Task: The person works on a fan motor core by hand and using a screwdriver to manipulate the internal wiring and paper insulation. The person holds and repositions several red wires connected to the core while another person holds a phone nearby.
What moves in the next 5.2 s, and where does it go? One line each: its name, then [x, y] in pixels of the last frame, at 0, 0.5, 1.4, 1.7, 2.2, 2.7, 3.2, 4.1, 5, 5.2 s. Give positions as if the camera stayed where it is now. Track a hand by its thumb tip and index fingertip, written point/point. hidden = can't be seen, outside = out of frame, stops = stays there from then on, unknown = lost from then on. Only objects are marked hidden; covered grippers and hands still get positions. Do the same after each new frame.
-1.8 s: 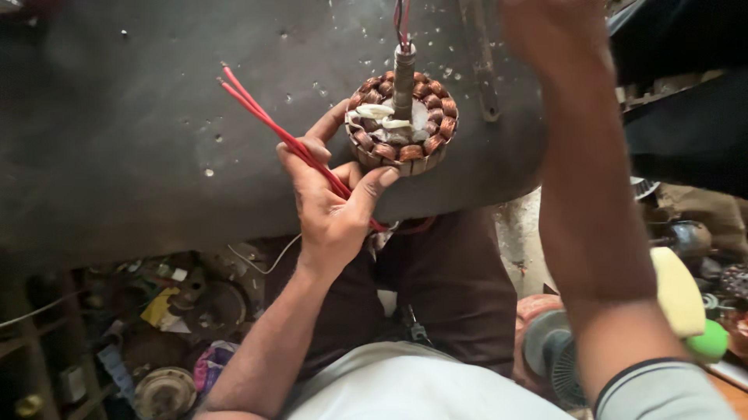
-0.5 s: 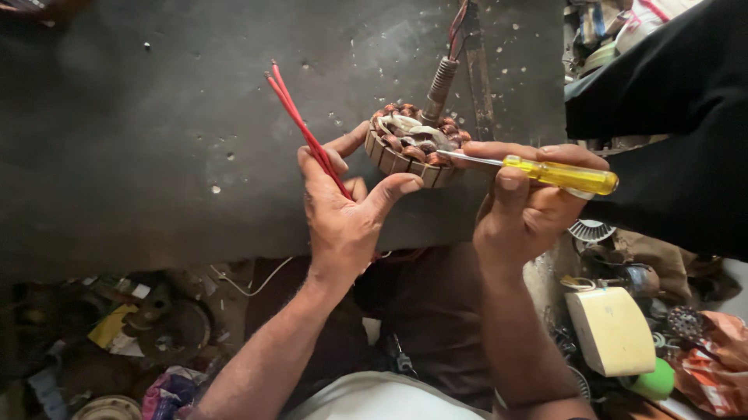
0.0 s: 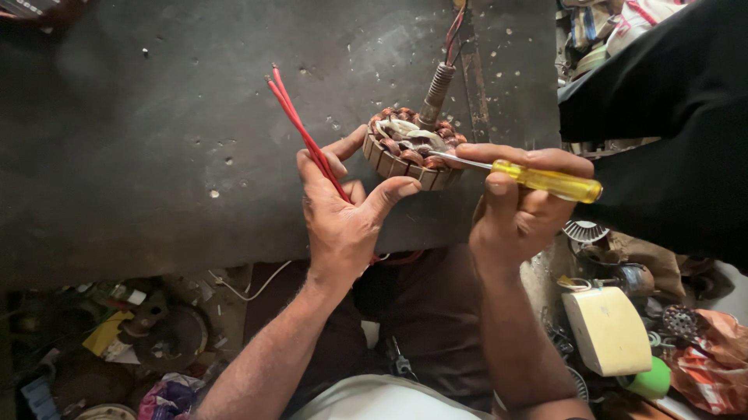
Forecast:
yellow-handled screwdriver: [531, 177] [518, 189] [501, 208] [500, 208] [520, 201] [531, 181] [529, 178] [526, 173] [524, 151] [520, 151]
red wire lead: [310, 142] [310, 142] [311, 143] [313, 142] [312, 143] [312, 143] [314, 143] [318, 145] [324, 151] [325, 150]
red wire lead: [313, 142] [314, 142] [315, 143] [316, 142] [316, 143] [316, 143] [317, 143] [320, 145] [327, 151] [328, 150]
left hand: [404, 177]/[344, 170] [403, 176]/[342, 172] [403, 177]/[343, 170] [401, 176]/[341, 172] [402, 176]/[339, 172] [406, 179]/[343, 171] [407, 180]/[345, 174] [404, 184]/[342, 178] [406, 194]/[346, 183] [407, 195]/[348, 182]
right hand: [499, 176]/[532, 162] [486, 182]/[520, 172] [472, 195]/[510, 188] [466, 200]/[510, 192] [494, 190]/[533, 183] [504, 181]/[538, 167] [498, 176]/[531, 165] [495, 169]/[531, 163] [485, 156]/[524, 138] [485, 153]/[519, 139]

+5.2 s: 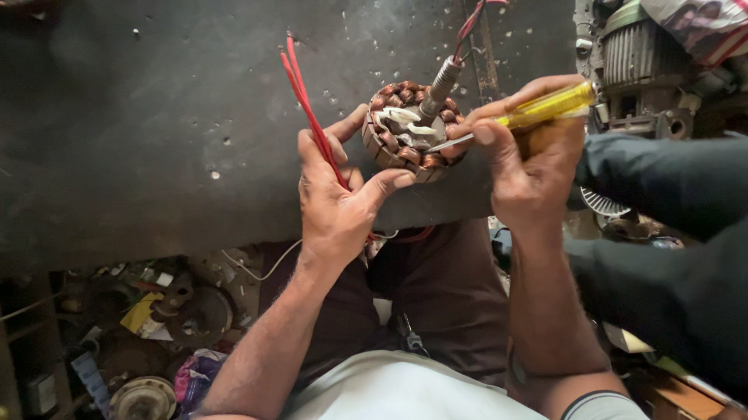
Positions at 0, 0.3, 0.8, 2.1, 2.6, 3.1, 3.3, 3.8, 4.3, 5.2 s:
yellow-handled screwdriver: [526, 115] [528, 141] [522, 167] [517, 179] [486, 199] [449, 221] [453, 193] [550, 164] [522, 171] [518, 139]
left hand: [404, 169]/[340, 157] [403, 170]/[339, 155] [401, 169]/[338, 157] [396, 170]/[337, 154] [396, 171]/[341, 150] [397, 170]/[346, 139] [397, 173]/[347, 136] [397, 167]/[343, 141] [398, 170]/[335, 155] [403, 170]/[346, 140]
right hand: [486, 119]/[525, 101] [501, 143]/[535, 128] [484, 163]/[523, 149] [488, 173]/[523, 156] [442, 190]/[482, 174] [402, 202]/[452, 194] [410, 186]/[440, 178] [506, 160]/[541, 150] [489, 170]/[527, 158] [477, 136]/[521, 130]

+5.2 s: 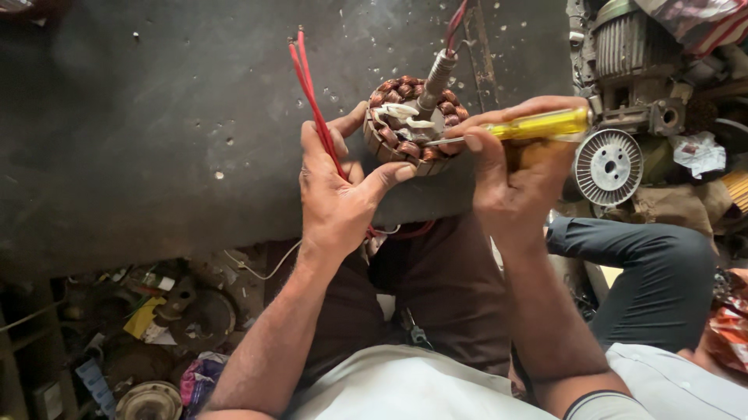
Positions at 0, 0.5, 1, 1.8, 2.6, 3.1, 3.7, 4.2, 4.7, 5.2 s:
yellow-handled screwdriver: [519, 129] [525, 154] [510, 157] [526, 142] [526, 148] [522, 151] [513, 108] [529, 133] [515, 135] [499, 121]
left hand: [406, 165]/[350, 138] [400, 178]/[354, 133] [398, 156]/[354, 115] [403, 158]/[339, 146] [407, 159]/[345, 145] [406, 158]/[346, 143] [402, 159]/[342, 143] [404, 160]/[345, 138] [406, 163]/[346, 137] [403, 158]/[337, 145]
right hand: [479, 128]/[521, 121] [494, 159]/[530, 150] [468, 149]/[479, 139] [499, 139]/[530, 132] [485, 137]/[521, 134] [495, 148]/[526, 137] [476, 114]/[514, 99] [506, 129]/[537, 112] [484, 137]/[524, 110] [450, 127]/[493, 105]

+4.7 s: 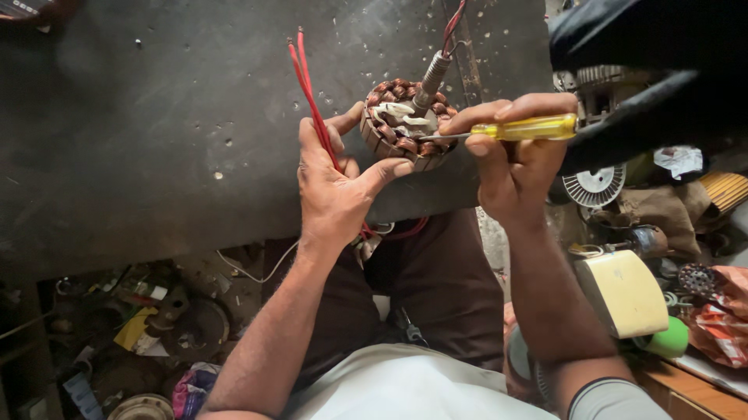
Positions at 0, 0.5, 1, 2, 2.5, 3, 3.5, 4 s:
yellow-handled screwdriver: [508, 132] [493, 119] [513, 149] [464, 207] [486, 163] [493, 116] [567, 141] [457, 83]
left hand: [404, 163]/[345, 139] [401, 158]/[337, 146] [401, 160]/[337, 146] [400, 161]/[336, 148] [399, 159]/[343, 142] [395, 161]/[340, 144] [392, 159]/[332, 150] [395, 159]/[341, 128]
right hand: [480, 134]/[515, 109] [446, 127]/[486, 105] [481, 148]/[506, 132] [422, 187]/[456, 187] [442, 161]/[482, 144] [451, 121]/[488, 108] [527, 136]/[558, 120] [455, 96]/[472, 81]

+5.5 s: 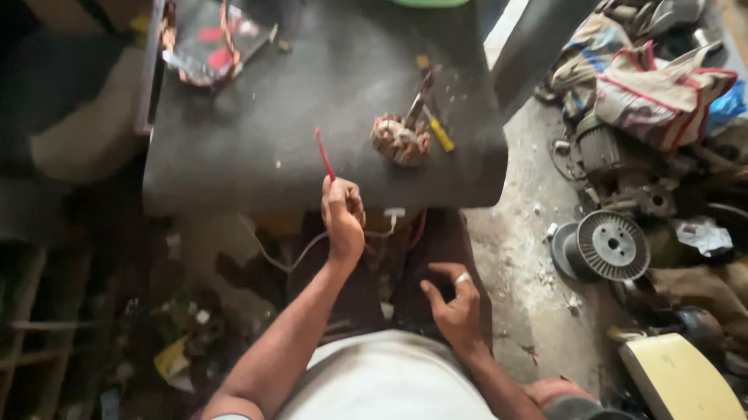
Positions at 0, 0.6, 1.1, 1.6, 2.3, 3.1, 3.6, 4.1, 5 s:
red wire lead: [328, 170] [386, 215] [373, 216] [356, 198] [364, 114] [337, 159] [336, 158] [338, 154] [339, 153]
red wire lead: [331, 173] [393, 217] [383, 218] [424, 213] [476, 201] [474, 223] [474, 219] [471, 217] [479, 226]
left hand: [335, 184]/[351, 197] [391, 230]/[401, 231] [378, 234]/[396, 234] [364, 211]/[380, 207] [356, 129]/[357, 111] [367, 92]/[362, 103] [374, 92]/[370, 103] [379, 91]/[380, 90] [386, 99]/[388, 91]
right hand: [426, 284]/[435, 269] [416, 268]/[427, 251] [388, 254]/[407, 237] [418, 227]/[436, 219] [471, 192]/[477, 182] [468, 224]/[478, 216] [465, 216]/[473, 208] [461, 212]/[467, 206] [465, 218]/[471, 209]

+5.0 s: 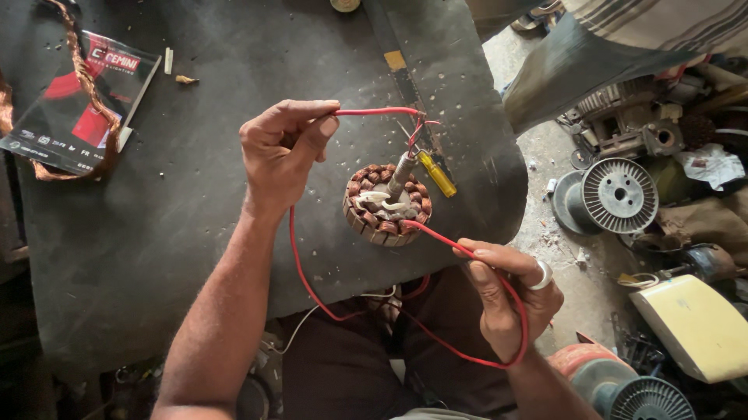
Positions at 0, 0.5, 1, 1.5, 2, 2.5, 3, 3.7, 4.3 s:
left hand: [331, 121]/[331, 108] [325, 118]/[325, 108] [322, 115]/[320, 129] [324, 116]/[322, 131] [328, 121]/[329, 108] [330, 129]/[332, 114] [326, 127]/[328, 112] [327, 112]/[326, 101] [326, 113]/[328, 105]
right hand: [476, 264]/[482, 254] [475, 259]/[481, 248] [480, 261]/[486, 251] [473, 256]/[481, 246] [473, 257]/[480, 251] [472, 260]/[475, 252] [469, 248]/[468, 244] [466, 254]/[476, 247] [468, 260]/[477, 252]

